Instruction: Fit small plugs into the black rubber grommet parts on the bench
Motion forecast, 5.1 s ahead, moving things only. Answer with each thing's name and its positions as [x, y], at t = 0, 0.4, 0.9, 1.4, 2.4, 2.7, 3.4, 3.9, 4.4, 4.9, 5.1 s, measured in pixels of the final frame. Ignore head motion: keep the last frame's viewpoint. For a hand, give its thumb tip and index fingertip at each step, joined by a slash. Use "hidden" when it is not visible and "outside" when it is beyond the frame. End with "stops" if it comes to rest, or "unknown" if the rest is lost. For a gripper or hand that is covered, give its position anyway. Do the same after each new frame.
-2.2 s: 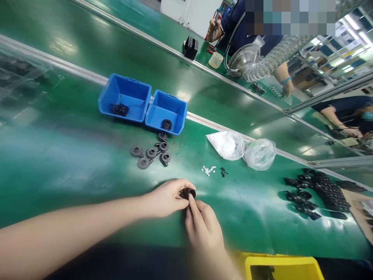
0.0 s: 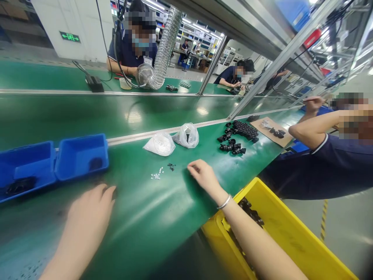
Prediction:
black rubber grommet: [111, 192] [122, 201] [139, 215] [142, 212] [142, 210] [143, 210] [147, 209] [148, 209] [150, 218] [206, 156] [213, 146]
black rubber grommet: [80, 218] [80, 218] [80, 218] [80, 218] [80, 218] [80, 218] [80, 218] [80, 218] [80, 218] [100, 216] [108, 216]
small white plug: hidden hidden [159, 179] [141, 212] [139, 210] [137, 210] hidden hidden hidden hidden hidden
left hand: [109, 200]/[112, 188] [123, 205]/[128, 199] [140, 210]/[148, 203] [141, 222]/[147, 205] [145, 212]/[149, 203] [143, 215]/[147, 202] [142, 216]/[146, 202] [141, 216]/[145, 205] [140, 218]/[147, 207] [77, 230]/[83, 216] [100, 232]/[112, 216]
right hand: [190, 167]/[190, 166] [164, 172]/[165, 175] [162, 179]/[161, 183] [147, 216]/[142, 219] [175, 166]/[175, 169] [148, 206]/[146, 208] [152, 220]/[138, 210] [154, 219]/[141, 207] [147, 230]/[134, 214] [198, 167]/[205, 157] [166, 181]/[168, 184]

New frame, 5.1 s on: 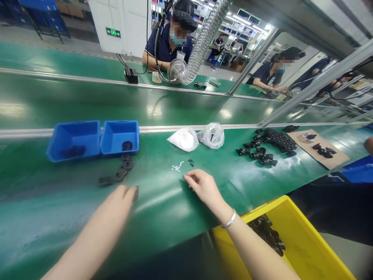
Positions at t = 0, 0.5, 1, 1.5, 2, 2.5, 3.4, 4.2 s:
black rubber grommet: [134, 192] [145, 190] [157, 189] [161, 193] [161, 193] [161, 195] [162, 195] [165, 195]
small white plug: hidden hidden [180, 169] [160, 193] [160, 193] [161, 194] hidden hidden
left hand: [129, 203]/[138, 193] [159, 201]/[158, 198] [157, 177]/[166, 183] [163, 202]/[168, 187] [160, 203]/[168, 187] [169, 197]/[171, 188] [166, 200]/[170, 192] [163, 200]/[167, 190]
right hand: [188, 175]/[188, 178] [182, 170]/[181, 173] [182, 169]/[182, 173] [165, 197]/[160, 195] [164, 199]/[159, 197] [196, 164]/[194, 164] [164, 194]/[161, 195] [168, 205]/[158, 193]

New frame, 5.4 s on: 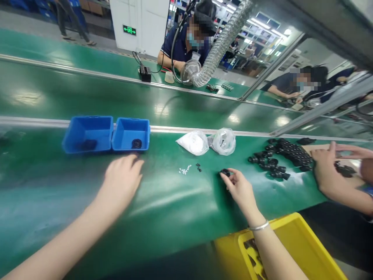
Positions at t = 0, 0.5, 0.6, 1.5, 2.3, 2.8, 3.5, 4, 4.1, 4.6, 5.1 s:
black rubber grommet: [225, 173] [249, 159] stops
black rubber grommet: hidden [159, 180] [164, 186] [169, 202] [167, 196] [166, 199] [168, 200] stops
small white plug: hidden hidden hidden [191, 169] [165, 195] [167, 196] [169, 198] hidden hidden hidden hidden
left hand: [140, 174]/[143, 163] [159, 185]/[157, 182] [165, 191]/[160, 183] [173, 198]/[177, 198] [167, 205]/[172, 190] [167, 207]/[175, 195] [176, 206]/[178, 196] [174, 205]/[176, 197] [173, 205]/[176, 197] [169, 206]/[174, 193] [170, 203]/[175, 193]
right hand: [222, 175]/[229, 170] [193, 167]/[190, 168] [193, 166]/[191, 169] [194, 169]/[193, 173] [171, 202]/[165, 197] [170, 204]/[163, 201] [204, 171]/[202, 174] [171, 198]/[168, 199] [170, 198]/[166, 199] [172, 210]/[163, 197] [177, 210]/[169, 194]

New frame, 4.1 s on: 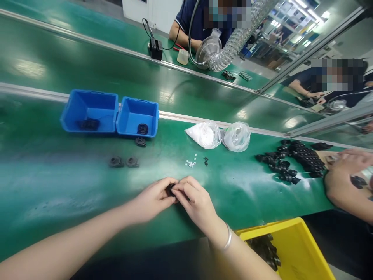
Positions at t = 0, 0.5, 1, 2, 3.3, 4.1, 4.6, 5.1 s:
black rubber grommet: [171, 190] [177, 190] [174, 189] [166, 185] [260, 158] stops
black rubber grommet: [132, 162] [132, 162] [132, 162] [132, 162] hidden [173, 190] stops
small white plug: hidden hidden hidden hidden hidden [199, 156] [173, 193] [174, 193]
left hand: [181, 199]/[183, 191] [175, 199]/[180, 186] [177, 196]/[182, 187] [176, 185]/[177, 183] [143, 171]/[148, 166] [181, 197]/[181, 186] [179, 204]/[185, 189] [171, 203]/[181, 189]
right hand: [177, 191]/[173, 192] [177, 203]/[169, 189] [182, 203]/[176, 188] [189, 196]/[185, 183] [216, 169]/[212, 167] [202, 157]/[200, 161] [178, 197]/[174, 196] [177, 202]/[172, 194]

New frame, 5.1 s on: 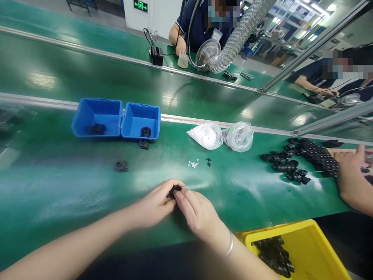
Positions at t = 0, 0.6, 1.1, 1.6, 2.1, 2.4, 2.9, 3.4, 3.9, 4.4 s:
left hand: [174, 203]/[183, 189] [180, 199]/[186, 190] [185, 198]/[187, 192] [182, 198]/[185, 190] [179, 197]/[183, 187] [178, 200]/[184, 189] [176, 199]/[183, 189] [177, 198]/[183, 188] [180, 193]/[184, 191] [182, 202]/[189, 193]
right hand: [180, 202]/[175, 194] [188, 194]/[183, 193] [212, 167]/[211, 169] [178, 192]/[176, 194] [182, 201]/[173, 190] [183, 203]/[175, 191] [180, 205]/[173, 190] [181, 206]/[175, 190] [194, 194]/[190, 182] [178, 213]/[173, 195]

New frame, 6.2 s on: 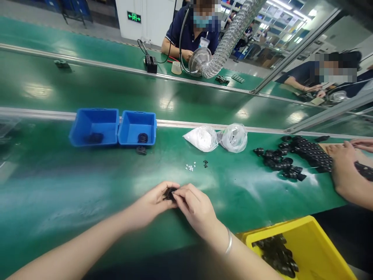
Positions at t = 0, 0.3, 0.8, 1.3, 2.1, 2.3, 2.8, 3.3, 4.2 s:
right hand: [178, 198]/[174, 197] [177, 202]/[172, 198] [188, 192]/[184, 191] [209, 169]/[207, 170] [175, 196]/[171, 198] [177, 200]/[171, 198] [179, 209]/[169, 195] [180, 212]/[172, 196] [186, 208]/[182, 192]

